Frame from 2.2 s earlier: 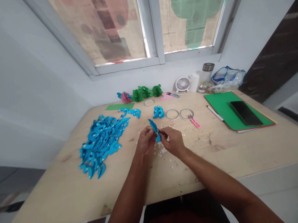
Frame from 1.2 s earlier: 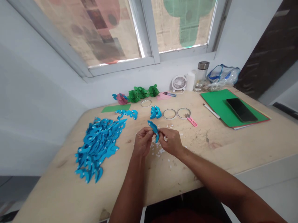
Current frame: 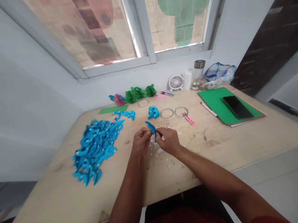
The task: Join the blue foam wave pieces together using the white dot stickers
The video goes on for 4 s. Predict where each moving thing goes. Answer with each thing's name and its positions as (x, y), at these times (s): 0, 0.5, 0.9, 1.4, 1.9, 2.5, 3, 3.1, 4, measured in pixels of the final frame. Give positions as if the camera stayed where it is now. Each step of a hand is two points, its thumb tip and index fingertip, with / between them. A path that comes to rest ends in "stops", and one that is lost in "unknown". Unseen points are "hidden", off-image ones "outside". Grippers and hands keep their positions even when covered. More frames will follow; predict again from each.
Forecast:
blue foam wave piece with white dots: (153, 130) (153, 130) (149, 129) (150, 128) (154, 130) (155, 129) (155, 128) (155, 128) (157, 122)
right hand: (157, 134)/(155, 135) (159, 134)/(154, 135) (161, 130)/(157, 131) (159, 128)/(157, 128) (157, 131)/(157, 133) (157, 129)/(158, 134) (157, 128)/(157, 130) (158, 127)/(158, 130) (159, 125)/(160, 128)

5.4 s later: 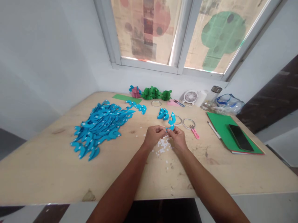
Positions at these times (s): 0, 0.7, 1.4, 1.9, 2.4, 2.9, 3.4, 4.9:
blue foam wave piece with white dots: (172, 124) (171, 125) (172, 125) (172, 125) (173, 128) (174, 130) (174, 131) (172, 123)
left hand: (166, 131)/(167, 134) (166, 132)/(166, 135) (166, 133)/(166, 136) (166, 133)/(166, 136) (167, 136)/(167, 138) (166, 138)/(168, 140) (166, 138)/(168, 140) (166, 131)/(168, 129)
right hand: (168, 129)/(168, 132) (172, 127)/(169, 129) (171, 127)/(169, 128) (171, 127)/(169, 129) (174, 126)/(172, 127) (177, 124)/(174, 126) (177, 124)/(175, 126) (169, 129)/(169, 132)

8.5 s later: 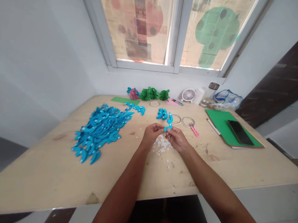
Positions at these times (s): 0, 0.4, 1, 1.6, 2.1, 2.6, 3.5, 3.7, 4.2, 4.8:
left hand: (165, 130)/(164, 130) (165, 130)/(166, 130) (165, 130)/(168, 129) (164, 131)/(166, 130) (164, 130)/(166, 130) (165, 131)/(166, 134) (163, 131)/(163, 131) (162, 130)/(164, 133) (160, 128)/(162, 131) (159, 129)/(161, 129)

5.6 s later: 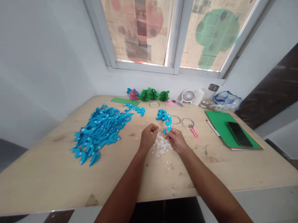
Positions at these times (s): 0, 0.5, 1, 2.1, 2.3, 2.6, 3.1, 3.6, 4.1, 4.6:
blue foam wave piece with white dots: (168, 125) (167, 125) (167, 125) (165, 126) (165, 127) (166, 127) (165, 126) (165, 127) (163, 129) (161, 127)
left hand: (157, 131)/(159, 131) (156, 130)/(159, 132) (158, 130)/(159, 129) (165, 134)/(164, 131) (164, 135)/(163, 135) (163, 135)/(163, 133) (163, 135)/(162, 136) (162, 134)/(163, 130) (163, 132)/(163, 132) (162, 130)/(161, 132)
right hand: (166, 132)/(166, 133) (166, 132)/(166, 134) (165, 133)/(164, 134) (163, 133)/(165, 138) (163, 133)/(165, 137) (164, 133)/(165, 137) (164, 133)/(165, 137) (163, 133)/(165, 138) (162, 136)/(166, 140) (161, 136)/(164, 140)

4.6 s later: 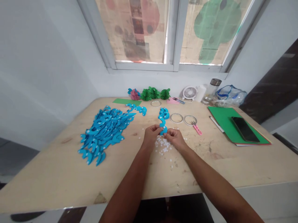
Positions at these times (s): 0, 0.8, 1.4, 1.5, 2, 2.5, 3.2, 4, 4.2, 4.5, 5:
blue foam wave piece with white dots: (162, 126) (165, 127) (166, 128) (166, 129) (165, 128) (165, 129) (168, 132) (169, 134) stops
left hand: (164, 128)/(163, 130) (166, 129)/(166, 128) (166, 130)/(164, 126) (166, 130)/(164, 126) (166, 131)/(164, 126) (163, 128)/(163, 130) (166, 132)/(166, 133) (169, 133)/(167, 135) (169, 133)/(167, 136) (169, 134)/(167, 137) (168, 136)/(167, 138)
right hand: (163, 134)/(166, 138) (167, 130)/(168, 133) (168, 130)/(169, 133) (168, 130)/(169, 133) (167, 131)/(168, 133) (166, 131)/(167, 134) (168, 129)/(168, 131) stops

